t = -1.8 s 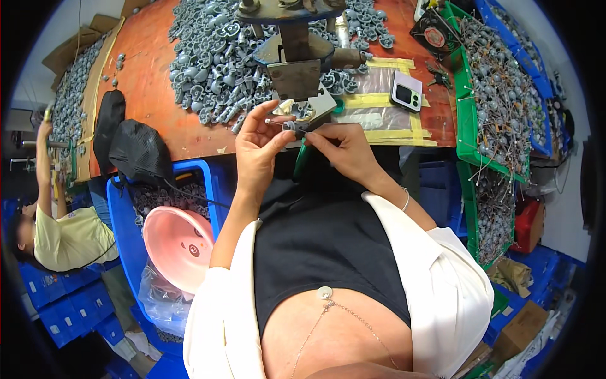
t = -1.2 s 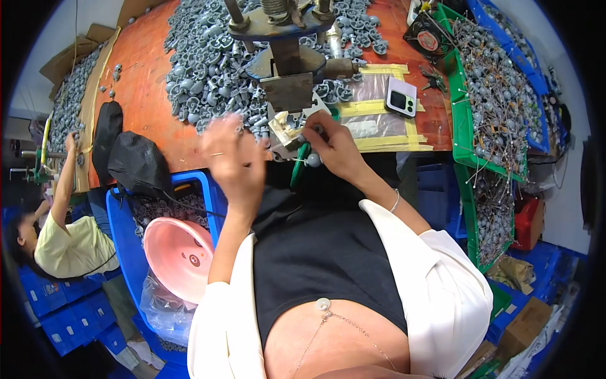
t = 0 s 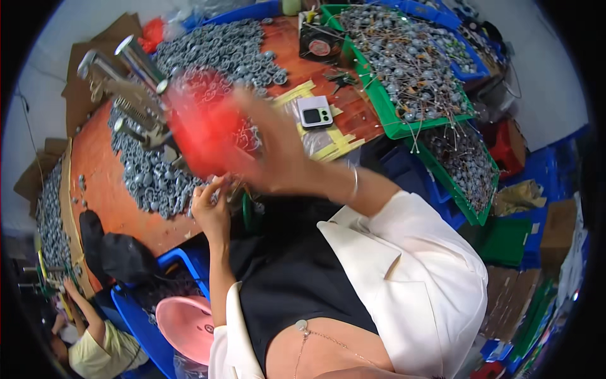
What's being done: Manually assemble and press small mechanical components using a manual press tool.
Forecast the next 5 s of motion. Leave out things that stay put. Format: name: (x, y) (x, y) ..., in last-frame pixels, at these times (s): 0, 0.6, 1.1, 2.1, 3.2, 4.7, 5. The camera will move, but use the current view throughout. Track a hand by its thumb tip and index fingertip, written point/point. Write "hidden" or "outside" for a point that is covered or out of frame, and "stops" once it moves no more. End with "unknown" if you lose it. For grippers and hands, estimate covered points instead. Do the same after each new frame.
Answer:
press lever with red knob: (204, 128) (227, 93) stops
thin wire with grey ball end: hidden hidden hidden (334, 109) (228, 195) (235, 195) (235, 185)
grey plastic stemmed shell: hidden hidden hidden hidden (191, 196) (231, 192) (230, 177)
left hand: (226, 188)/(223, 182) (237, 224)/(248, 230) (138, 214)/(130, 212) (238, 180)/(235, 173) (184, 200)/(186, 186) (241, 198)/(234, 188) (231, 186)/(222, 180)
right hand: (213, 155)/(218, 129) (341, 34)/(340, 31) outside (374, 62)/(352, 59) (237, 201)/(241, 212) (237, 190)/(239, 186) (241, 184)/(247, 180)

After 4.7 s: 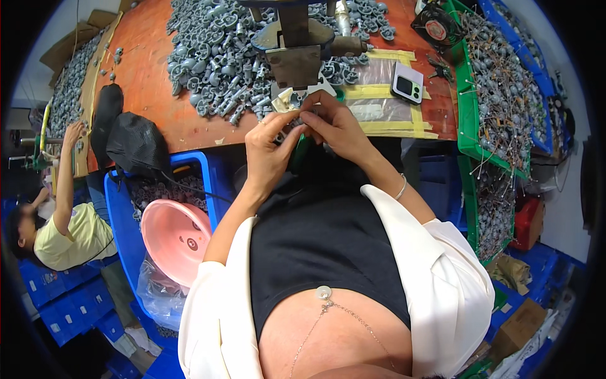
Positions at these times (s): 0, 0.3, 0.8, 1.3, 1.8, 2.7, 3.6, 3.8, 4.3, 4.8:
press lever with red knob: (342, 17) (342, 17) outside (347, 137) (346, 11) stops
thin wire with grey ball end: (299, 121) (298, 111) (310, 128) (302, 141) (292, 158) hidden hidden hidden hidden hidden
grey plastic stemmed shell: (295, 116) (297, 99) (297, 98) (299, 128) (302, 163) hidden hidden hidden hidden hidden
grey plastic half housing: (295, 99) (295, 99) (295, 99) (300, 127) (306, 164) hidden hidden hidden hidden hidden
thin wire with grey ball end: hidden hidden hidden hidden hidden (548, 64) (387, 123) (375, 134) (336, 146) (336, 130)
grey plastic half housing: hidden hidden hidden hidden hidden (165, 93) (301, 97) stops
left hand: (305, 128)/(301, 114) (294, 109)/(287, 99) (290, 109)/(288, 98) (287, 111)/(282, 95) (209, 115)/(228, 118) (165, 92)/(166, 89) (301, 108)/(300, 101) (300, 107)/(308, 85) (245, 82)/(238, 72) (243, 84)/(235, 75)
right hand: (304, 118)/(307, 114) (305, 112)/(313, 111) outside (334, 165)/(357, 150) (490, 71)/(490, 72) unknown

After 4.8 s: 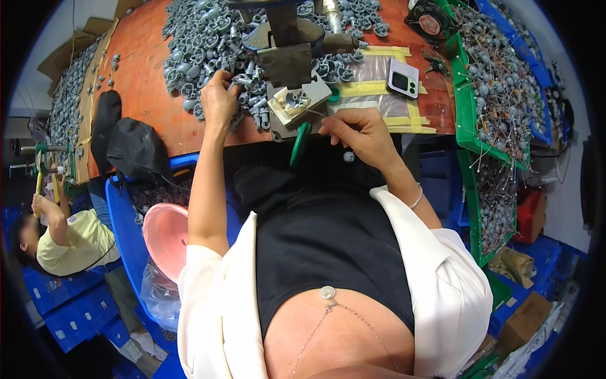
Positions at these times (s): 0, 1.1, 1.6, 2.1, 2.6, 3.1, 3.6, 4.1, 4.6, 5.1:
press lever with red knob: (332, 16) (332, 16) (332, 16) (332, 16) (332, 16) (332, 16) (332, 16) outside (379, 1) outside
thin wire with grey ball end: (331, 128) (282, 128) (302, 142) (297, 129) (293, 118) (289, 108) (303, 128) (305, 128) (309, 126) (305, 187)
grey plastic half housing: (296, 100) (296, 100) (296, 100) (296, 100) (296, 100) (296, 100) (296, 100) (296, 100) (296, 100) (286, 172)
grey plastic stemmed shell: (228, 83) (271, 115) (300, 143) (296, 126) (292, 112) (289, 100) (292, 99) (294, 97) (295, 94) (289, 171)
left hand: (239, 86)/(231, 78) (254, 111)/(265, 93) (259, 143)/(279, 133) (226, 125)/(218, 110) (283, 141)/(283, 133) (281, 113)/(277, 106) (286, 111)/(285, 99) (287, 108)/(285, 98) (273, 116)/(269, 116) (236, 162)/(260, 177)
right hand: (328, 122)/(324, 131) (288, 133)/(292, 143) (308, 139)/(294, 143) (308, 128)/(312, 124) (293, 129)/(295, 121) (294, 116)/(301, 115) (307, 103)/(313, 103) outside outside (427, 149)/(429, 133)

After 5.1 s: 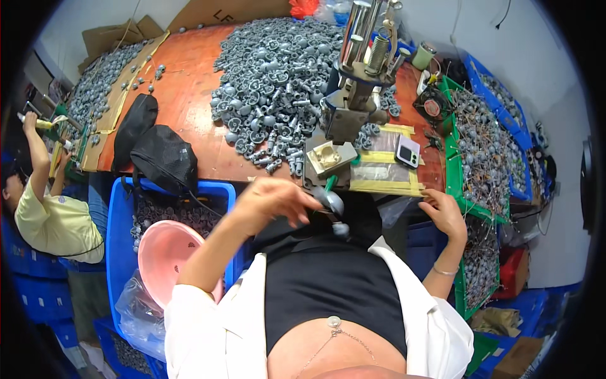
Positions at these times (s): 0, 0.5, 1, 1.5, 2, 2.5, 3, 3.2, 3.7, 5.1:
press lever with red knob: (404, 97) (390, 95) (379, 95) stops
thin wire with grey ball end: hidden hidden hidden hidden (523, 133) (525, 142) (532, 125) (532, 119) (408, 204) (314, 177)
grey plastic half housing: hidden hidden (212, 100) (225, 144) (323, 150) (333, 155) stops
grey plastic stemmed shell: hidden hidden hidden hidden hidden hidden hidden (250, 112) (276, 156) (310, 177)
left hand: (294, 186)/(306, 204) (224, 107)/(218, 99) (219, 103)/(213, 95) (225, 147)/(222, 138) (322, 159)/(318, 147) (331, 165)/(329, 150) (263, 115)/(253, 108) (260, 111)/(254, 105) (264, 153)/(274, 151) (300, 166)/(308, 153)
right hand: (424, 206)/(426, 194) (433, 187)/(434, 179) (498, 154)/(494, 154) (474, 122)/(468, 125) (555, 121)/(552, 111) (553, 126)/(551, 122) (549, 111)/(545, 106) (544, 115)/(540, 111) (430, 186)/(424, 178) (327, 181)/(316, 180)

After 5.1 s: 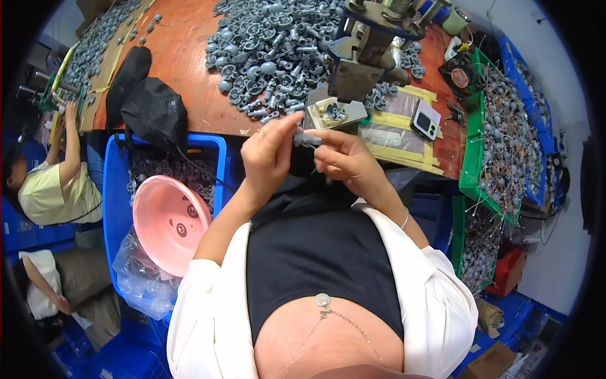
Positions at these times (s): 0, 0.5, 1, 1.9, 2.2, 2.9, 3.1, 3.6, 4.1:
thin wire with grey ball end: (308, 140) (301, 136) (309, 113) (298, 115) (298, 118) (301, 121) (303, 123) (309, 113) (312, 122)
grey plastic stemmed shell: (303, 139) (296, 131) (328, 117) (339, 117) (346, 121) (346, 124) (345, 127) hidden hidden
left hand: (292, 126)/(302, 111) (285, 121)/(292, 104) (263, 112)/(264, 94) (247, 103)/(249, 90) (258, 109)/(259, 95) (258, 108)/(261, 95) (258, 107)/(260, 95) (270, 106)/(274, 96) (282, 109)/(281, 99)
right hand: (323, 146)/(311, 143) (313, 140)/(308, 132) (333, 122)/(331, 123) (348, 121)/(350, 115) (340, 125)/(345, 118) (337, 127)/(341, 122) (338, 130)/(342, 127) (334, 128)/(341, 120) (336, 143)/(343, 136)

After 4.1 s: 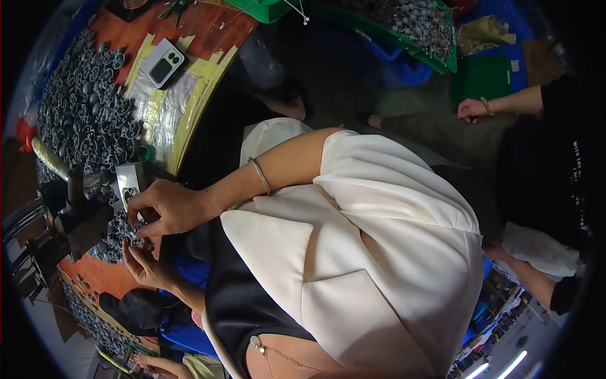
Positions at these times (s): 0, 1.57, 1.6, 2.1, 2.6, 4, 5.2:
press lever with red knob: (50, 158) (50, 158) (50, 158) (50, 158) (50, 158) hidden (47, 287)
thin wire with grey ball end: (138, 232) (151, 252) (152, 251) (154, 248) (149, 233) (142, 212) hidden
grey plastic stemmed shell: hidden (154, 254) (154, 252) (153, 235) (153, 218) (136, 211) hidden
left hand: (132, 247)/(127, 239) (136, 257)/(131, 246) (136, 255)/(131, 245) (138, 248)/(131, 238) (127, 261)/(120, 254) (145, 220)/(140, 217) (140, 206)/(134, 202)
right hand: (145, 236)/(142, 224) (162, 264)/(153, 253) (162, 263)/(154, 251) (171, 260)/(164, 249) (161, 230)/(156, 217) (144, 215)/(148, 208) (47, 241)/(45, 220)

